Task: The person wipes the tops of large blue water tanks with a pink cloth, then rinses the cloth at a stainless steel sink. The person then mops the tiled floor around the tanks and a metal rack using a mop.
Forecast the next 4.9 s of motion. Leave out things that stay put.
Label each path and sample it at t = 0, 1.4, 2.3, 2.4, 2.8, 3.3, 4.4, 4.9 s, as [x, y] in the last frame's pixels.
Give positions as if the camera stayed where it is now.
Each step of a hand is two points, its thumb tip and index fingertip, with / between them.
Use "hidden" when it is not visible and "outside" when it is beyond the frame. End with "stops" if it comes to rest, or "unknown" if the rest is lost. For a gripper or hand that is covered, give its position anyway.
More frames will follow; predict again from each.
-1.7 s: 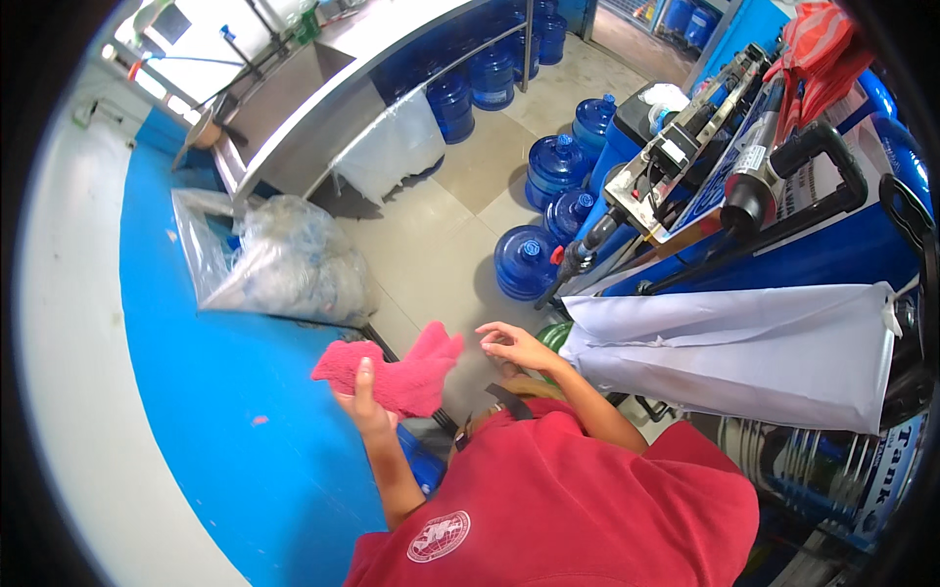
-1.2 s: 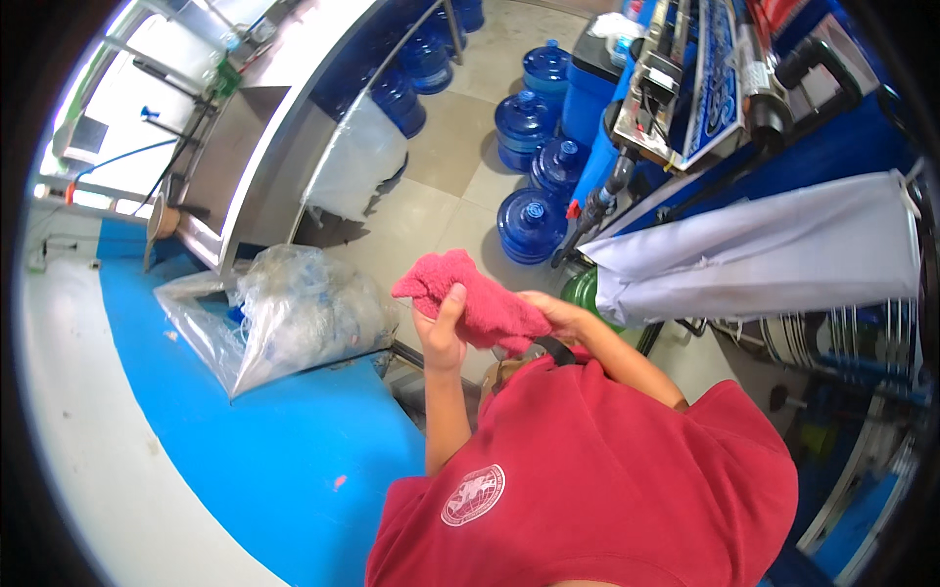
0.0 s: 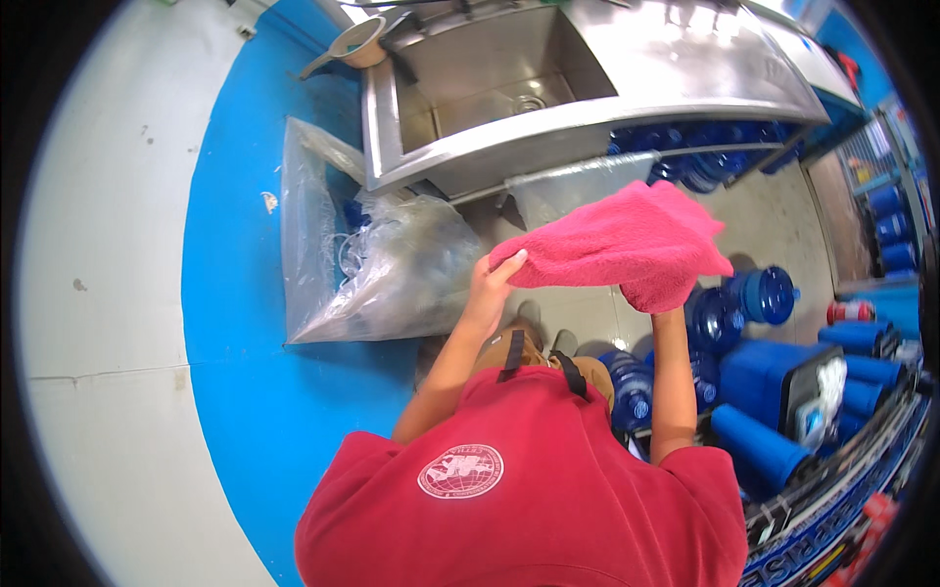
pink cloth: [620, 247] [582, 112] [400, 194] [404, 190] [412, 189] [397, 106] [468, 58] [475, 8]
left hand: [521, 252]/[533, 243] [488, 153]/[496, 161] [407, 211]/[407, 215] [399, 213]/[399, 214] [363, 193]/[364, 189] [363, 173]/[365, 170] [482, 45]/[483, 49] [492, 4]/outside
right hand: [689, 242]/[648, 222] [580, 109]/[579, 105] [408, 197]/[396, 192] [399, 200]/[391, 197] [395, 190]/[392, 185] [405, 85]/[406, 78] outside outside

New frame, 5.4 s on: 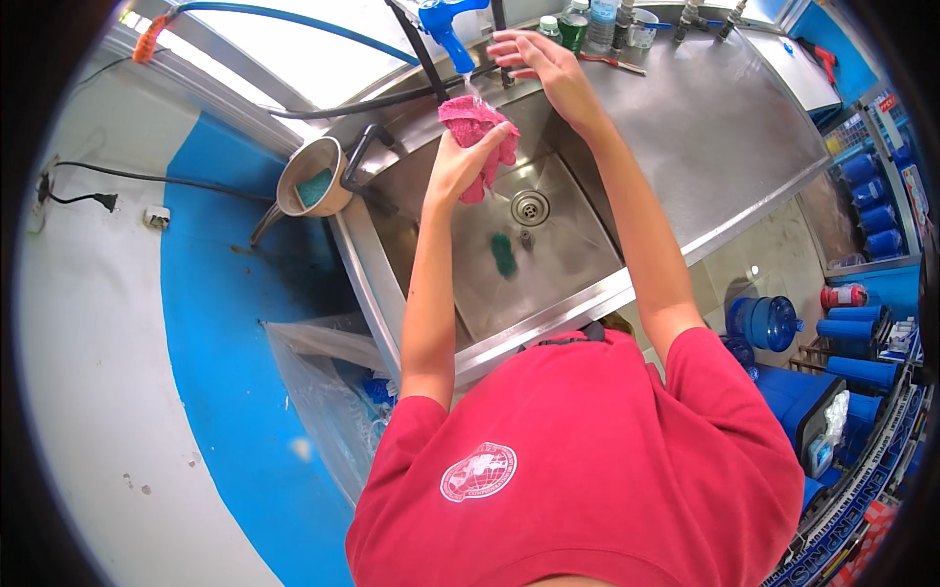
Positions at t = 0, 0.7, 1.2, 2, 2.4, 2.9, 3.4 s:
pink cloth: [477, 135] [485, 151] [491, 151] [467, 157] [438, 254] [462, 271] [548, 234]
blue plastic tap: [442, 21] [463, 61] [465, 61] [465, 61] [440, 22] stops
left hand: [506, 125]/[504, 132] [511, 134]/[483, 161] [494, 116]/[493, 129] [468, 133]/[467, 148] [437, 228]/[441, 236] [447, 249]/[457, 263] [579, 225]/[579, 234]
right hand: [517, 34]/[491, 30] outside [528, 23]/[509, 15] [494, 120]/[501, 111] [479, 27]/outside [497, 108]/[498, 79] [551, 215]/[532, 223]

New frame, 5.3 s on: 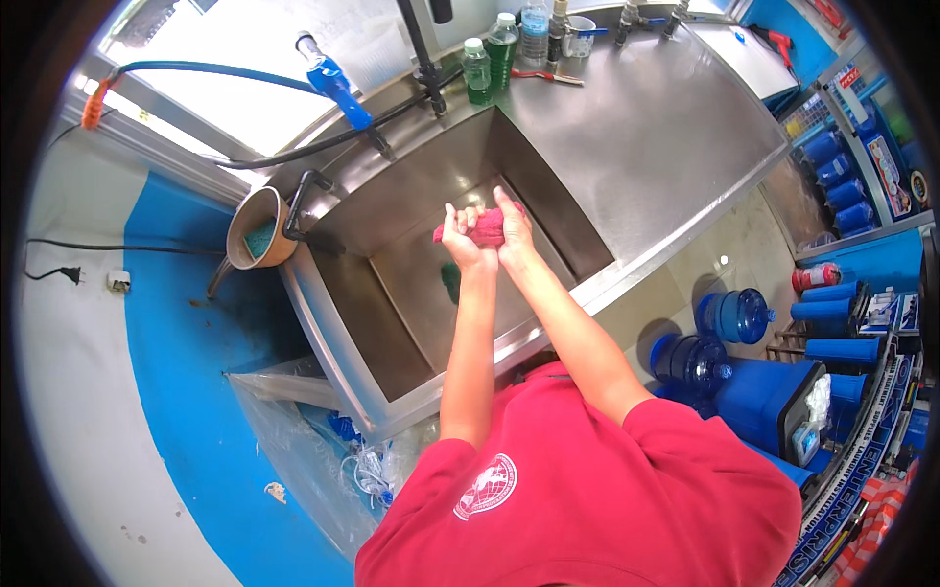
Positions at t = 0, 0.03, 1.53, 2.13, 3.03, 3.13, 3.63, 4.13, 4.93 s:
pink cloth: [483, 227] [479, 226] [592, 217] [768, 135] [813, 198] hidden hidden hidden hidden
left hand: [445, 206]/[458, 228] [442, 209]/[454, 229] [525, 183]/[518, 215] [527, 266]/[529, 261] [544, 409]/[537, 401] [547, 454]/[539, 449] outside outside [627, 573]/[623, 570]
right hand: [490, 193]/[497, 199] [487, 194]/[494, 196] [550, 253]/[545, 236] [755, 138]/[756, 143] [607, 265]/[590, 274] [575, 362]/[562, 388] [552, 579]/[547, 585] outside outside

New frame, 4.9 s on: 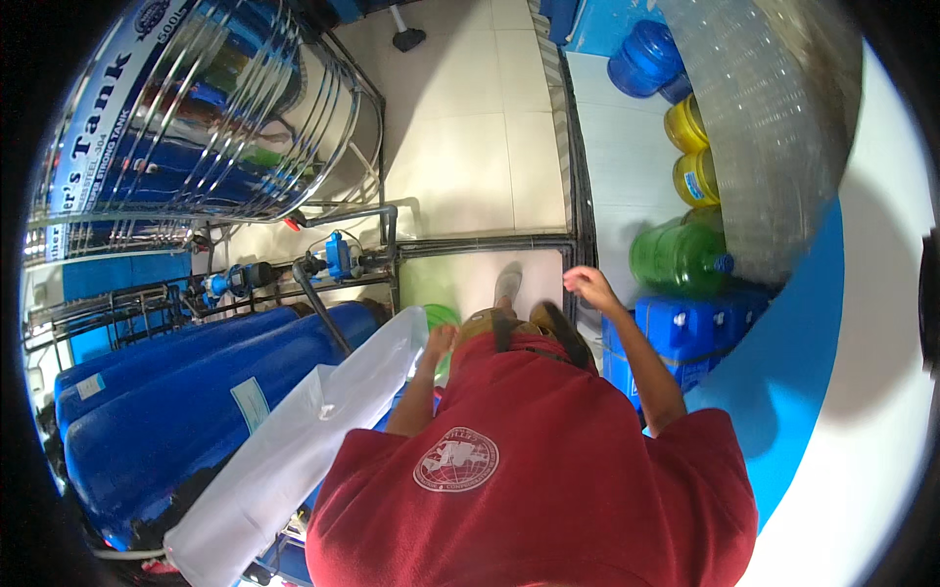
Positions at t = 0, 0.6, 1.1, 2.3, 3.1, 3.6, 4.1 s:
mop with grey and red handle: [397, 16] [397, 16] [397, 16] [397, 16] [397, 16] outside outside
left hand: [451, 322]/[457, 327] [436, 142]/[443, 146] [449, 184]/[456, 192] [495, 0]/[499, 4] outside outside outside
right hand: [569, 275]/[563, 277] [602, 158]/[596, 159] outside outside outside unknown

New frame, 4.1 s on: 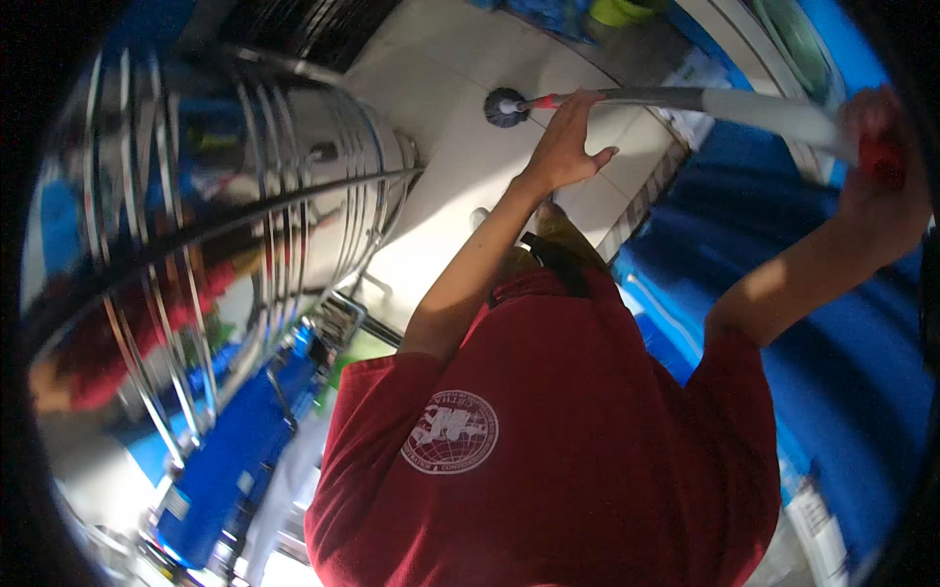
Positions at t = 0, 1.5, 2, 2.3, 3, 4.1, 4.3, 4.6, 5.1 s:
mop with grey and red handle: [609, 95] [619, 387] [473, 314] [456, 307] [564, 463] [467, 408] [466, 436] [463, 468] [459, 466]
left hand: [612, 145]/[601, 105] [605, 354]/[610, 347] [478, 267]/[475, 262] [457, 256]/[459, 251] [573, 416]/[569, 404] [462, 338]/[461, 322] [457, 366]/[473, 353] [486, 413]/[490, 407] [490, 431]/[496, 423]

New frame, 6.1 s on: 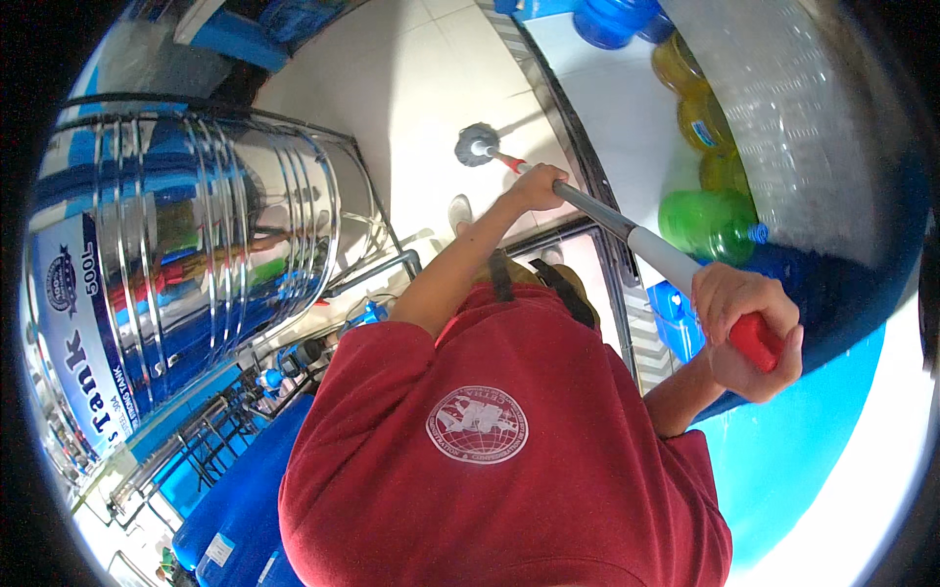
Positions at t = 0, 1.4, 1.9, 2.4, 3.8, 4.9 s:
mop with grey and red handle: [558, 188] [478, 274] [526, 336] [591, 332] [698, 392] [696, 431]
left hand: [559, 195]/[553, 190] [498, 244]/[494, 243] [565, 301]/[561, 293] [625, 308]/[621, 294] [693, 344]/[694, 326] [677, 393]/[683, 381]
right hand: [796, 338]/[728, 333] [721, 355]/[650, 355] [694, 563]/[642, 534] [726, 572]/[690, 524] [790, 566]/[791, 550] [748, 552]/[740, 540]

